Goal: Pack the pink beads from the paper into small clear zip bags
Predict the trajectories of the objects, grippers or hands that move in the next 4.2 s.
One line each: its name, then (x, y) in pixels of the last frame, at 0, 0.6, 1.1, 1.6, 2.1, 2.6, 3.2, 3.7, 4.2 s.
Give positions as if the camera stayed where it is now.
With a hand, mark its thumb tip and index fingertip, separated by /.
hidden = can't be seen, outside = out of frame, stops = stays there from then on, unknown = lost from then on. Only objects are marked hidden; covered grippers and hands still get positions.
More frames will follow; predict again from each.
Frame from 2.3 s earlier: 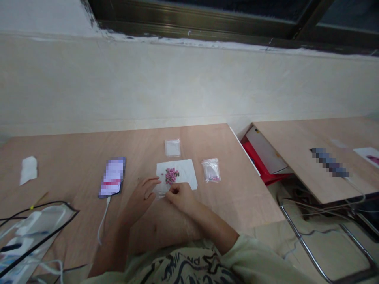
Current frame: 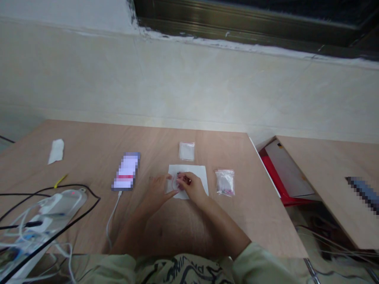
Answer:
right hand: (182, 178)/(181, 176) (186, 174)/(186, 174) (184, 182)/(185, 180) (183, 187)/(182, 187) (181, 188)/(179, 188) (179, 187)/(179, 185) (181, 186)/(179, 186) (178, 187)/(176, 185) (178, 189)/(174, 189)

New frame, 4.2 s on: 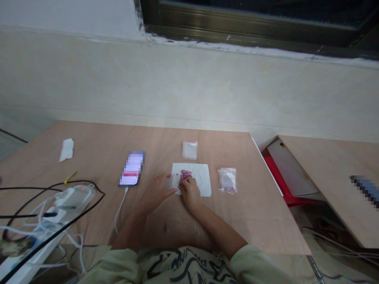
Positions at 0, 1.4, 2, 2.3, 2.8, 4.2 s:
small clear zip bag: (174, 182) (184, 184) (187, 187) (187, 187) (192, 188) (226, 178)
left hand: (175, 190)/(171, 177) (177, 177)/(178, 177) (181, 181)/(182, 181) (185, 182)/(187, 184) (184, 179)/(184, 182) (172, 183)/(173, 183)
right hand: (182, 185)/(178, 186) (192, 177)/(193, 176) (192, 180)/(192, 181) (191, 182)/(190, 181) (192, 181)/(194, 182) (234, 178)/(235, 178)

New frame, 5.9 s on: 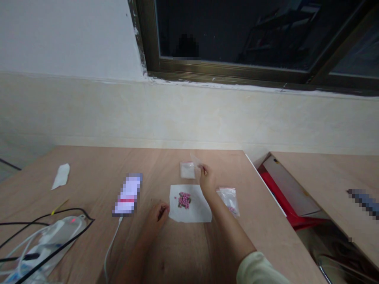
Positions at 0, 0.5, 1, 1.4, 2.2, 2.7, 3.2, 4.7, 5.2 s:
small clear zip bag: (195, 164) (185, 207) (178, 222) (177, 222) (176, 221) (171, 217) (172, 221) (173, 214) (170, 212)
left hand: (169, 210)/(170, 211) (179, 210)/(177, 217) (179, 226)/(174, 230) (176, 223)/(175, 229) (178, 227)/(177, 233) (169, 224)/(174, 207) (174, 238)/(176, 210) (176, 226)/(174, 205) (173, 223)/(171, 203)
right hand: (201, 168)/(197, 166) (197, 206)/(198, 204) (178, 221)/(181, 226) (177, 219)/(182, 224) (177, 224)/(181, 228) (175, 228)/(176, 230) (179, 218)/(180, 226) (183, 211)/(181, 213) (186, 209)/(186, 209)

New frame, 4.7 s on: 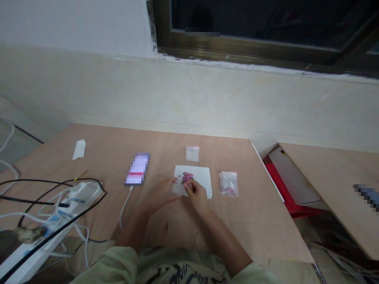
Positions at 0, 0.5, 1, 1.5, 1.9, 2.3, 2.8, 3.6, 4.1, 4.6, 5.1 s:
small clear zip bag: (177, 188) (174, 186) (179, 182) (176, 184) (170, 183) (171, 180) (174, 183) (177, 185) (179, 184) (175, 178) (175, 181)
left hand: (179, 197)/(178, 181) (177, 194)/(176, 179) (182, 187)/(182, 175) (166, 185)/(168, 180) (167, 184)/(167, 183) (166, 182)/(165, 179) (167, 183)/(168, 181) (171, 182)/(172, 180) (174, 184)/(174, 183) (168, 178)/(170, 179) (167, 181)/(170, 182)
right hand: (185, 185)/(184, 187) (189, 186)/(189, 186) (179, 182)/(178, 181) (190, 181)/(187, 182) (196, 180)/(195, 176) (193, 179)/(192, 178) (195, 175)/(194, 176) (184, 182)/(181, 182) (186, 178)/(183, 177) (192, 185)/(191, 183) (191, 181)/(191, 182)

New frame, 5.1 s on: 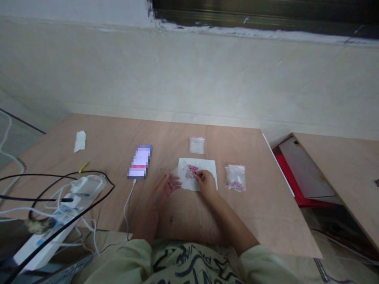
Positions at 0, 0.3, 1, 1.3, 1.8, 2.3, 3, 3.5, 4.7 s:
small clear zip bag: (179, 175) (184, 174) (179, 175) (181, 173) (183, 174) (183, 181) (187, 174) (186, 177) (179, 171)
left hand: (170, 175)/(173, 176) (177, 175)/(178, 173) (171, 176)/(172, 175) (173, 175)/(175, 173) (175, 174)/(176, 172) (177, 180)/(178, 178) (181, 171)/(182, 169) (180, 176)/(183, 175) (174, 178)/(175, 172)
right hand: (196, 175)/(195, 176) (196, 169)/(195, 169) (195, 179)/(193, 175) (193, 178)/(192, 176) (197, 167)/(196, 168) (195, 177)/(193, 174) (198, 168)/(194, 166) (196, 174)/(192, 171) (199, 175)/(197, 172)

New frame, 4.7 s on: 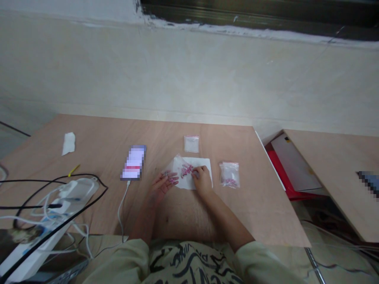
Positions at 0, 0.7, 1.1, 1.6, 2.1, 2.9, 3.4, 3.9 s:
small clear zip bag: (174, 171) (177, 172) (179, 176) (175, 170) (179, 176) (186, 180) (186, 179) (188, 182)
left hand: (169, 178)/(170, 172) (171, 177)/(173, 171) (172, 180)/(173, 174) (169, 175)/(170, 170) (173, 180)/(174, 175) (180, 174)/(182, 174) (179, 173)/(180, 172) (181, 175)/(181, 176)
right hand: (194, 174)/(192, 171) (195, 163)/(194, 164) (189, 169)/(185, 167) (190, 174)/(188, 173) (188, 170)/(187, 168) (192, 173)/(191, 168) (195, 171)/(196, 174) (195, 174)/(195, 177)

